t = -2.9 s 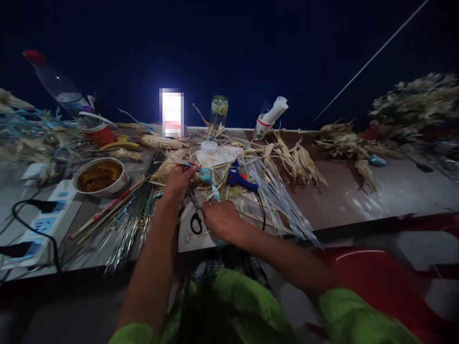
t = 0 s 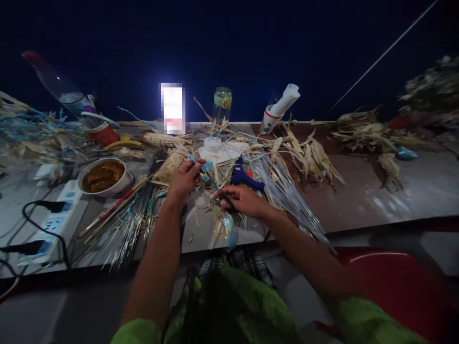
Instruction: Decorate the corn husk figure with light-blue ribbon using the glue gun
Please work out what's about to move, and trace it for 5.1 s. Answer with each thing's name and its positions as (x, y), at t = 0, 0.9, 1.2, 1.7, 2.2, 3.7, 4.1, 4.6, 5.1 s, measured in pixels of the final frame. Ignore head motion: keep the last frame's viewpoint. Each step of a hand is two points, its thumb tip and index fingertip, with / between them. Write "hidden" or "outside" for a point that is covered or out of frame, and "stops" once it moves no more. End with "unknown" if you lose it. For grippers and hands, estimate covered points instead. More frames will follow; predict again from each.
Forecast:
black-handled scissors: (223, 197) (219, 195) (218, 193) (218, 191) (215, 192) (215, 187) (215, 186) (217, 188) (205, 195)
corn husk flower with blue-wrapped stem: (196, 161) (193, 159) (192, 157) (193, 157) (191, 157) (194, 158) (194, 158) (186, 159) (186, 159)
left hand: (203, 164)/(205, 163) (200, 162)/(207, 158) (200, 162)/(204, 157) (202, 163)/(204, 156) (200, 161)/(201, 151) (205, 163)/(204, 151) (204, 163)/(205, 154) (193, 159)/(197, 158) (193, 159)/(194, 156)
right hand: (219, 205)/(213, 197) (216, 205)/(211, 198) (217, 203)/(212, 196) (215, 204)/(213, 199) (211, 199)/(211, 199) (208, 187)/(209, 193) (210, 183)/(209, 191) (206, 188)/(215, 183) (205, 197)/(207, 181)

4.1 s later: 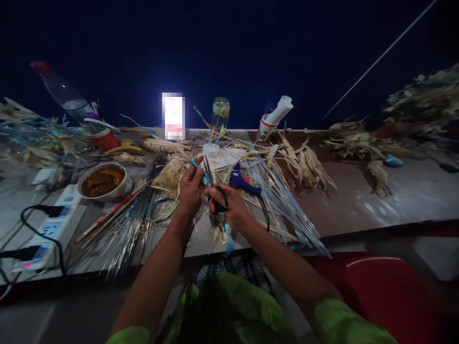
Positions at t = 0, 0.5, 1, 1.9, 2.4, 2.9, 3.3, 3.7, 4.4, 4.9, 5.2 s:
black-handled scissors: (214, 191) (216, 193) (204, 199) stops
light-blue ribbon strip: (227, 227) (220, 215) stops
corn husk flower with blue-wrapped stem: (194, 163) (186, 164) (186, 165) (198, 166) (198, 170) (204, 169) (203, 169) (212, 165) (212, 134) stops
left hand: (204, 168)/(205, 160) (192, 164)/(197, 164) (193, 165)/(193, 162) (205, 171)/(203, 172) stops
right hand: (209, 188)/(207, 195) (205, 192)/(213, 188) (204, 201)/(205, 185) (204, 179)/(206, 183) (207, 182)/(206, 187) (208, 186)/(211, 189) (205, 183)/(206, 178) (210, 165)/(212, 168) (215, 138)/(215, 140) (221, 139)/(221, 139) (205, 158)/(202, 159)

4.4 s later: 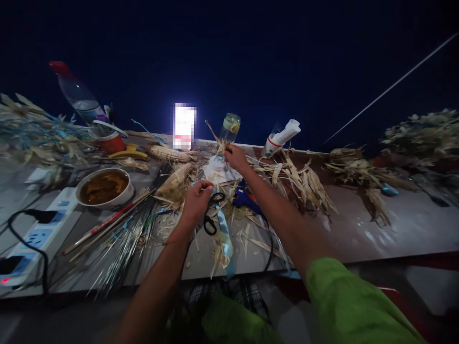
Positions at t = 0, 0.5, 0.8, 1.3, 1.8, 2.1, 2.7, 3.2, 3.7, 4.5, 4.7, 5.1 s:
long dried corn husk leaf: hidden hidden hidden hidden hidden hidden hidden (288, 163) (266, 168) (210, 182) (211, 180) (217, 180)
left hand: (213, 187)/(213, 187) (212, 187)/(214, 187) (210, 186)/(215, 184) (216, 193)/(216, 201) (204, 186)/(208, 180) (203, 185)/(206, 179) (206, 184)/(208, 179) (210, 185)/(212, 186) (212, 186)/(213, 194) (200, 178)/(195, 181) (199, 178)/(194, 182) (208, 181)/(201, 182)
right hand: (224, 151)/(223, 153) (230, 154)/(230, 153) (214, 172)/(210, 172) (197, 163)/(195, 164) (189, 146)/(191, 145) (194, 141)/(193, 142) (215, 167)/(213, 169) (260, 160)/(258, 161) unknown

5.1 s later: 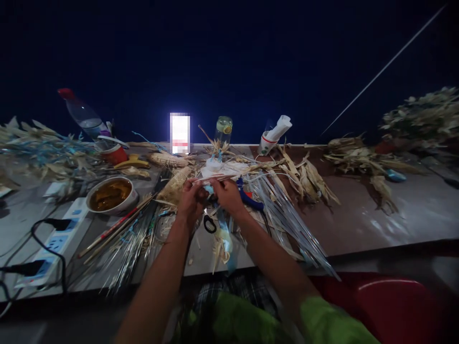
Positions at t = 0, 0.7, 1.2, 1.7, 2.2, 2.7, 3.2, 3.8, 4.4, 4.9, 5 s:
black-handled scissors: (208, 216) (208, 216) (208, 216) (208, 216) (213, 216) (223, 180) (221, 178) (231, 172) (231, 180) (239, 184) (245, 182)
light-blue ribbon strip: (224, 232) (224, 232) (224, 232) (224, 232) (224, 232) (223, 215) (223, 213) (205, 205) (214, 208) (214, 185) (216, 186)
long dried corn husk leaf: (209, 179) (216, 155) (216, 162) (193, 156) (190, 145) (169, 144) (194, 146) (143, 153) (180, 130) (135, 78) (157, 100)
left hand: (203, 181)/(197, 183) (211, 183)/(205, 186) (206, 182)/(201, 184) (189, 175)/(185, 180) (186, 176)/(182, 179) (172, 175)/(171, 182) (189, 176)/(186, 179) (162, 176)/(159, 181) (182, 174)/(181, 177) (135, 148)/(145, 153) unknown
right hand: (211, 179)/(211, 184) (212, 183)/(213, 186) (212, 182)/(215, 187) (219, 187)/(217, 185) (208, 221)/(209, 204) (224, 188)/(221, 177) (221, 179)/(217, 180) (231, 176)/(221, 172) (218, 185)/(222, 175) (241, 189)/(224, 185) (250, 185)/(229, 182)

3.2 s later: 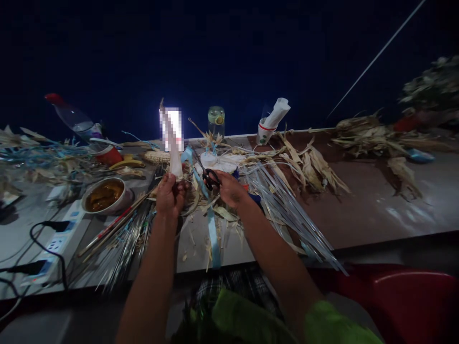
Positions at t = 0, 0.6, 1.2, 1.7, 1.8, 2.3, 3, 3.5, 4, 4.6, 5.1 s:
black-handled scissors: (206, 173) (214, 166) (214, 175) (221, 178) (227, 176) (228, 168) (233, 161) (228, 163) (230, 168) (224, 170) (218, 172)
light-blue ribbon strip: (210, 210) (192, 203) (195, 206) (186, 183) (190, 183) (206, 183) (206, 194) stops
long dried corn husk leaf: (171, 141) (120, 153) (149, 124) (76, 70) (110, 93) (195, 150) (194, 133) (226, 154) (228, 157) (208, 142) (224, 152)
left hand: (173, 174)/(172, 177) (148, 176)/(145, 181) (164, 172)/(165, 175) (105, 148)/(117, 153) unknown
right hand: (208, 174)/(205, 176) (217, 171)/(208, 167) (203, 181)/(208, 170) (227, 183)/(210, 181) (236, 179)/(216, 177) (222, 171)/(224, 155) (222, 163)/(225, 153) (218, 166)/(226, 159) (223, 164)/(228, 162) unknown

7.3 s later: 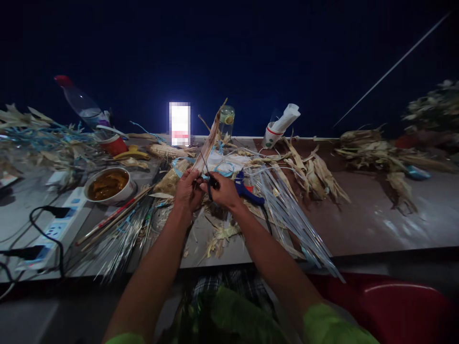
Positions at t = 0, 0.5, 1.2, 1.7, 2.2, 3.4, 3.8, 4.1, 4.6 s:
black-handled scissors: (210, 179) (210, 179) (211, 179) (210, 179) (210, 179) (209, 181) (207, 186) stops
long dried corn husk leaf: (210, 140) (212, 143) (213, 143) (212, 143) (211, 143) (213, 143) (206, 171) (208, 181) (207, 179)
left hand: (200, 170)/(194, 172) (202, 171)/(196, 173) (203, 172)/(196, 173) (202, 172)/(196, 174) (201, 172)/(195, 174) (197, 168)/(191, 167) (187, 163)/(180, 166) (183, 162)/(179, 162) (181, 163)/(179, 160)
right hand: (202, 186)/(204, 175) (202, 187)/(203, 176) (202, 186)/(203, 177) (203, 185)/(204, 178) (203, 187)/(204, 178) (205, 187)/(204, 185) (203, 194)/(201, 191) (201, 196)/(202, 195) (201, 197)/(204, 197)

